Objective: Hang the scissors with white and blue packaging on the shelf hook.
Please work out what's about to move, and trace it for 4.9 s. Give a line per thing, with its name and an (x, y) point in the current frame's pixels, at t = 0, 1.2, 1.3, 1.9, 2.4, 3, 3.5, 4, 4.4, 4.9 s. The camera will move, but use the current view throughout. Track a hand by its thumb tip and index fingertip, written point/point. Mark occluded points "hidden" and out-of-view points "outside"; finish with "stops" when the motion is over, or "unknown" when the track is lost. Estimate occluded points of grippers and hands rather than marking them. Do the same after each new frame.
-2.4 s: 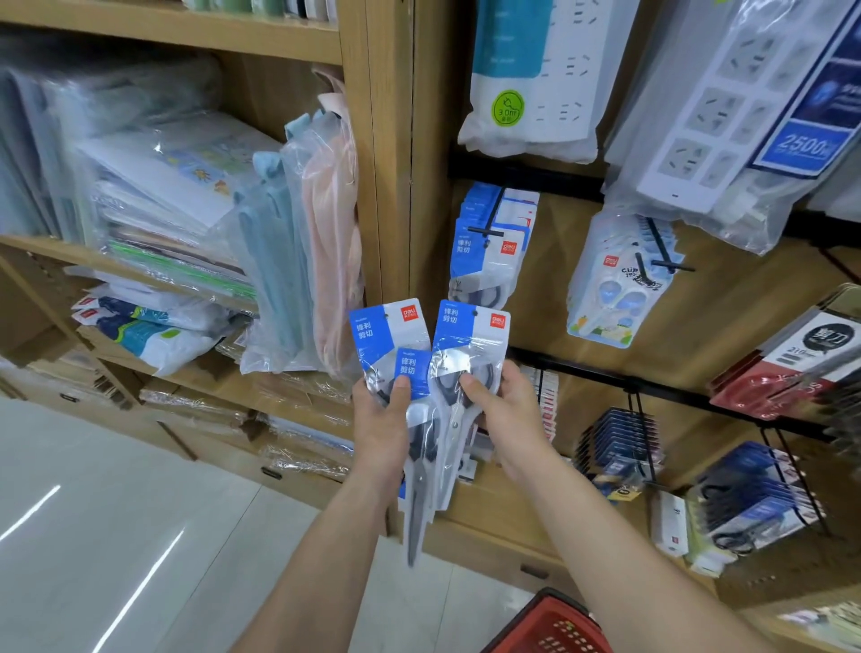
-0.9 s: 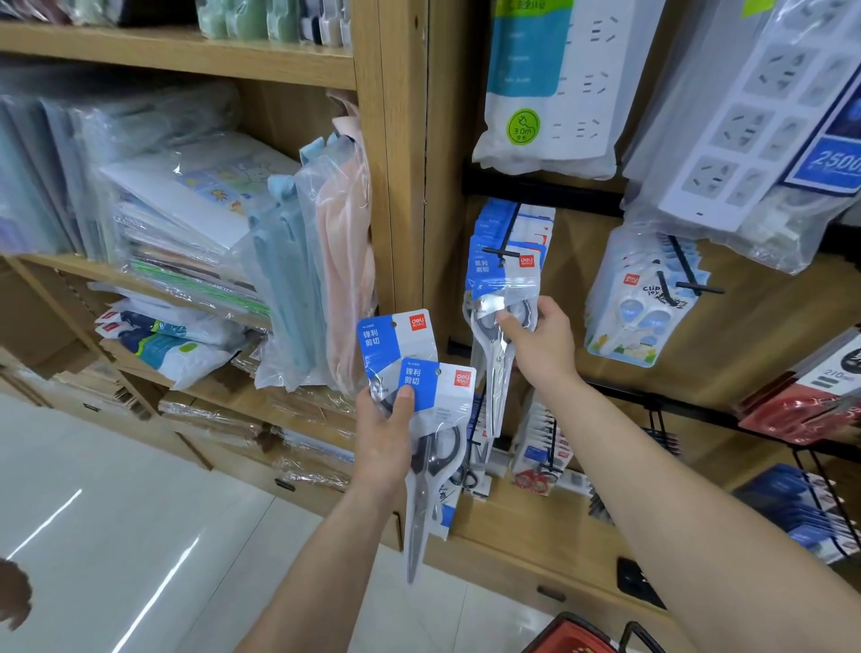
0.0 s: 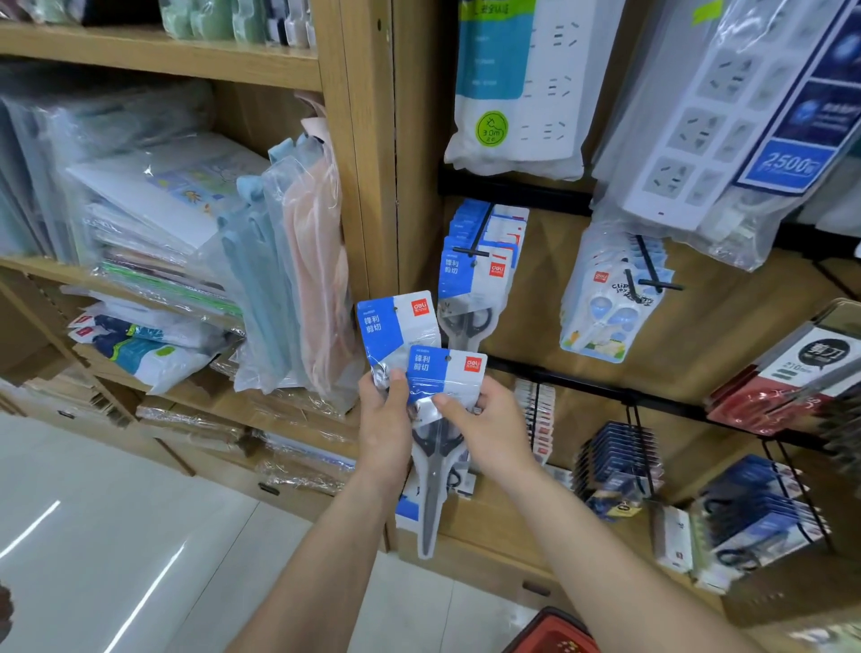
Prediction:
gray scissors in blue-white pack: (437, 434) (459, 333) (459, 324) (459, 309) (474, 330) (474, 330) hidden hidden hidden hidden
gray scissors in blue-white pack: (398, 345) (382, 404) (382, 403) (385, 413) (430, 418) (461, 365) (466, 341) (467, 320) (474, 292) hidden
gray scissors in blue-white pack: hidden hidden hidden hidden (384, 380) (391, 415) (371, 414) (375, 410) (439, 397) (470, 336)
left hand: (396, 369)/(396, 362) (366, 387)/(362, 374) (364, 386)/(363, 376) (366, 395)/(363, 385) (411, 404)/(404, 393) (385, 413)/(379, 397) (365, 410)/(355, 393) (371, 407)/(361, 390) (437, 394)/(431, 382) (422, 388)/(408, 371)
right hand: (436, 395)/(441, 375) (482, 281)/(487, 280) (483, 273)/(486, 276) (482, 291)/(497, 297) (437, 405)/(447, 400) (474, 339)/(484, 335) (478, 318)/(491, 317) (479, 312)/(496, 319) (446, 366)/(447, 366) (480, 304)/(489, 303)

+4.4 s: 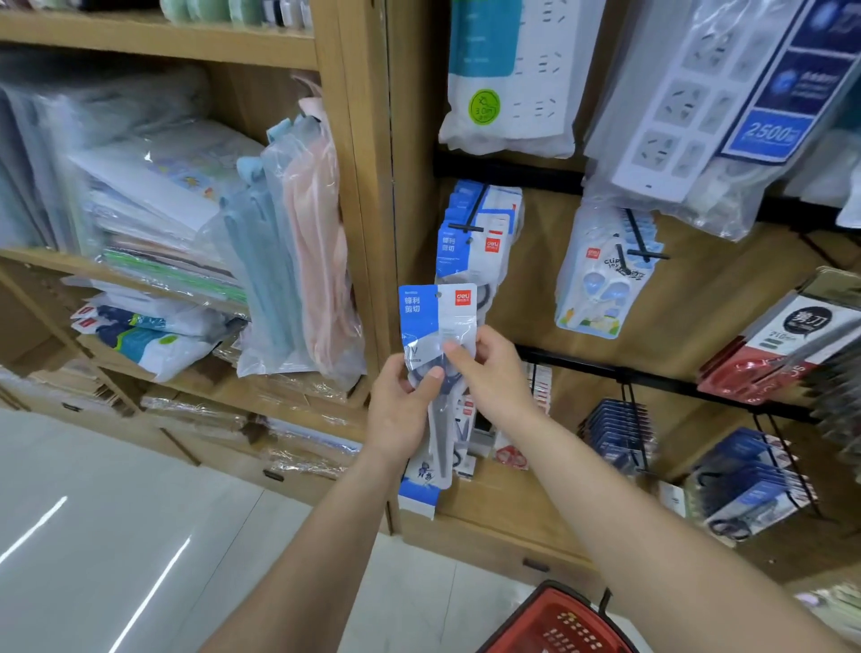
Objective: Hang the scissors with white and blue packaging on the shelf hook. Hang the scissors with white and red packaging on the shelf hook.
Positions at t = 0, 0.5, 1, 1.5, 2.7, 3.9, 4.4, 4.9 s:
gray scissors in blue-white pack: (439, 369) (467, 311) (467, 309) (461, 295) hidden hidden hidden hidden
left hand: (437, 366)/(431, 355) (422, 360)/(408, 346) (420, 370)/(404, 350) (423, 393)/(405, 370) outside outside outside outside
right hand: (444, 339)/(445, 339) (477, 280)/(486, 280) (475, 280)/(485, 279) (472, 288)/(486, 300) outside outside outside outside

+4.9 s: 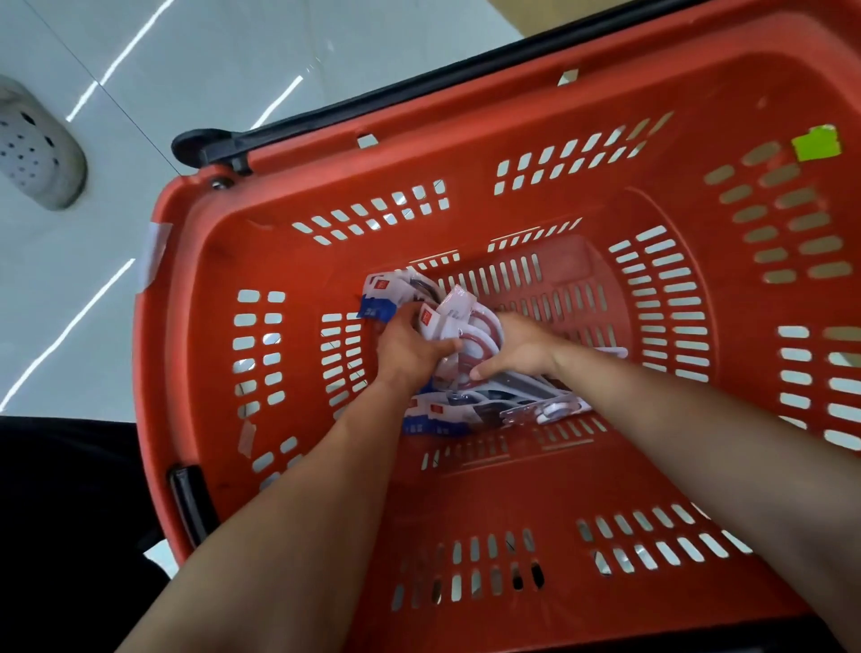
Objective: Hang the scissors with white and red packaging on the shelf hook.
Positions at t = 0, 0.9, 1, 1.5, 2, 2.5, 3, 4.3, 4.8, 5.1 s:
red scissors in blue-white pack: (471, 339) (484, 313) (483, 312) (483, 310) (480, 308) (493, 302) (535, 296) (615, 266) (700, 184) (652, 210)
left hand: (459, 338)/(427, 308) (417, 310)/(411, 308) (417, 310)/(395, 306) (405, 301)/(399, 300) (425, 311)/(411, 298) (419, 288)/(385, 297) (453, 192)/(446, 166) (383, 67)/(403, 81) (424, 136)/(456, 157) (513, 160)/(476, 179)
right hand: (468, 383)/(465, 351) (491, 346)/(484, 319) (491, 347)/(482, 321) (494, 346)/(488, 324) (486, 337)/(482, 309) (495, 334)/(488, 314) (512, 337)/(490, 282) (582, 295)/(569, 240) (651, 203)/(640, 142) (618, 211)/(595, 169)

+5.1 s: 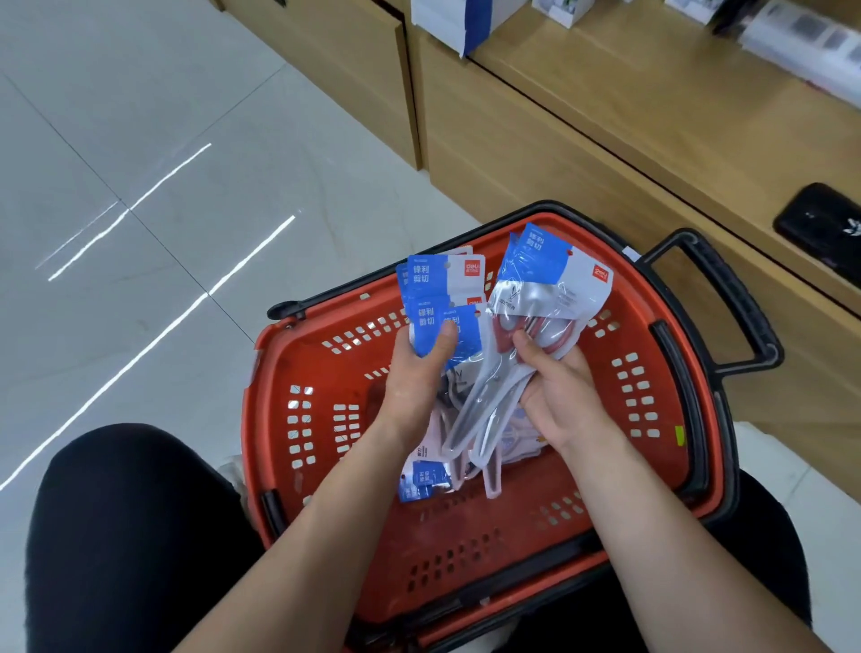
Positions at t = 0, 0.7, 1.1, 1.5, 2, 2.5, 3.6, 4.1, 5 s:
red scissors in blue-white pack: (527, 334) (510, 347) (513, 339) (524, 324) hidden hidden hidden hidden hidden
red scissors in blue-white pack: hidden (461, 326) (452, 312) (443, 288) hidden hidden hidden hidden hidden
left hand: (461, 317)/(446, 319) (424, 305)/(432, 310) (465, 318)/(431, 307) (444, 295)/(412, 274) unknown
right hand: (513, 335)/(504, 314) (503, 356)/(499, 329) (502, 351)/(499, 326) (521, 334)/(521, 312) unknown

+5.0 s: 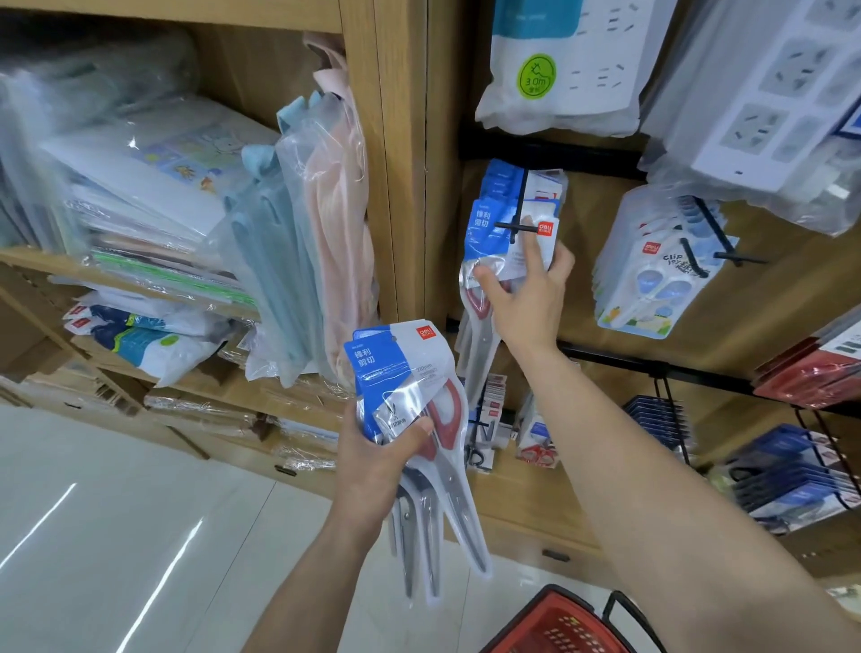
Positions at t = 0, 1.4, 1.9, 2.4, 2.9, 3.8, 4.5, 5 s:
red scissors in blue-white pack: (495, 285) (516, 273) hidden hidden hidden hidden hidden hidden
red scissors in blue-white pack: (430, 417) (499, 389) (517, 324) (515, 323) (510, 319) (497, 301) stops
dark gray scissors in blue-white pack: hidden (440, 464) (426, 462) (427, 464) (427, 466) (550, 487) (744, 594) outside
dark gray scissors in blue-white pack: hidden hidden hidden hidden hidden (490, 413) (639, 572) (719, 646)
dark gray scissors in blue-white pack: hidden hidden hidden hidden hidden hidden (647, 457) (726, 540)
left hand: (428, 418)/(392, 395) (434, 414)/(406, 394) (417, 410)/(395, 394) (420, 412)/(396, 397) (421, 413)/(397, 397) (545, 429)/(514, 406) (656, 533)/(639, 496) (741, 614)/(718, 582)
right hand: (483, 266)/(527, 226) (502, 415)/(506, 395) (520, 342)/(526, 328) (519, 336)/(527, 322) (513, 327)/(522, 316) (540, 454)/(545, 430) (697, 560)/(705, 539) (790, 621)/(782, 604)

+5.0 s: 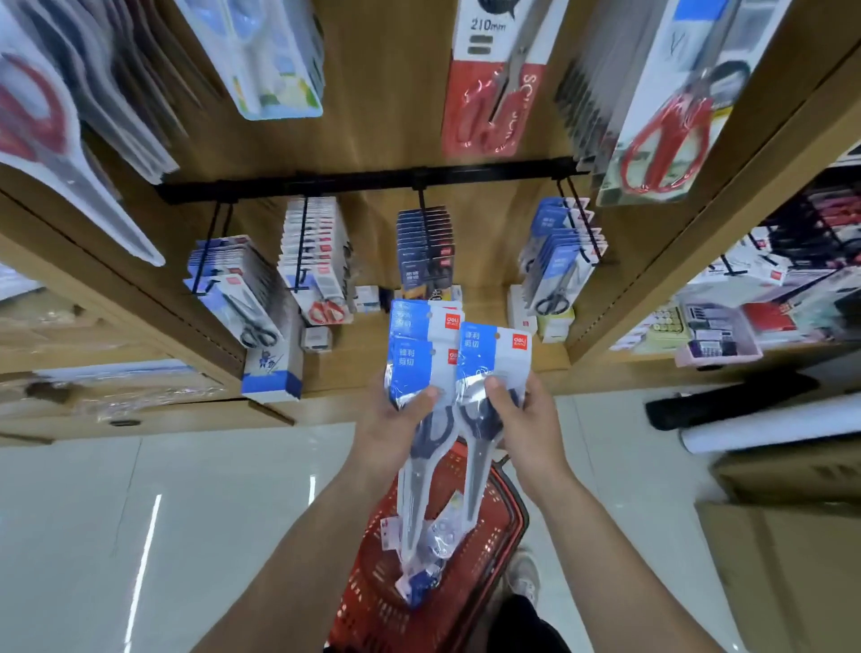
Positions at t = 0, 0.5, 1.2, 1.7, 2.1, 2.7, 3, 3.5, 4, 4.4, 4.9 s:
dark gray scissors in blue-white pack: (486, 407) (576, 340) (576, 309) (571, 304) (558, 273) (554, 269) (554, 269) (554, 269) hidden hidden hidden
dark gray scissors in blue-white pack: (422, 424) (513, 367) (508, 352) (499, 351) (496, 337) (510, 340) (530, 333) (571, 308) (562, 295) (556, 269) (556, 269)
dark gray scissors in blue-white pack: (426, 324) (500, 300) (503, 294) (496, 295) (494, 279) (504, 284) (503, 311) (502, 321) (505, 317) (514, 322) (540, 322)
dark gray scissors in blue-white pack: hidden hidden hidden hidden hidden hidden hidden hidden hidden (492, 284) (508, 306)
left hand: (439, 388)/(427, 367) (505, 348)/(495, 331) (505, 339)/(496, 323) (499, 337)/(487, 322) (497, 324)/(489, 306) (511, 329)/(505, 315) (503, 309)/(504, 305) (493, 309)/(498, 302) (496, 307)/(501, 301) (506, 313)/(507, 305) (517, 319)/(513, 307)
right hand: (488, 377)/(490, 365) (577, 321)/(580, 316) (589, 283)/(581, 287) (587, 276)/(576, 283) (573, 238)/(569, 264) (510, 349)/(519, 340) (537, 340)/(544, 335) (586, 307)/(588, 302) (578, 286)/(579, 283) (544, 317)/(539, 316) (545, 321)/(553, 316)

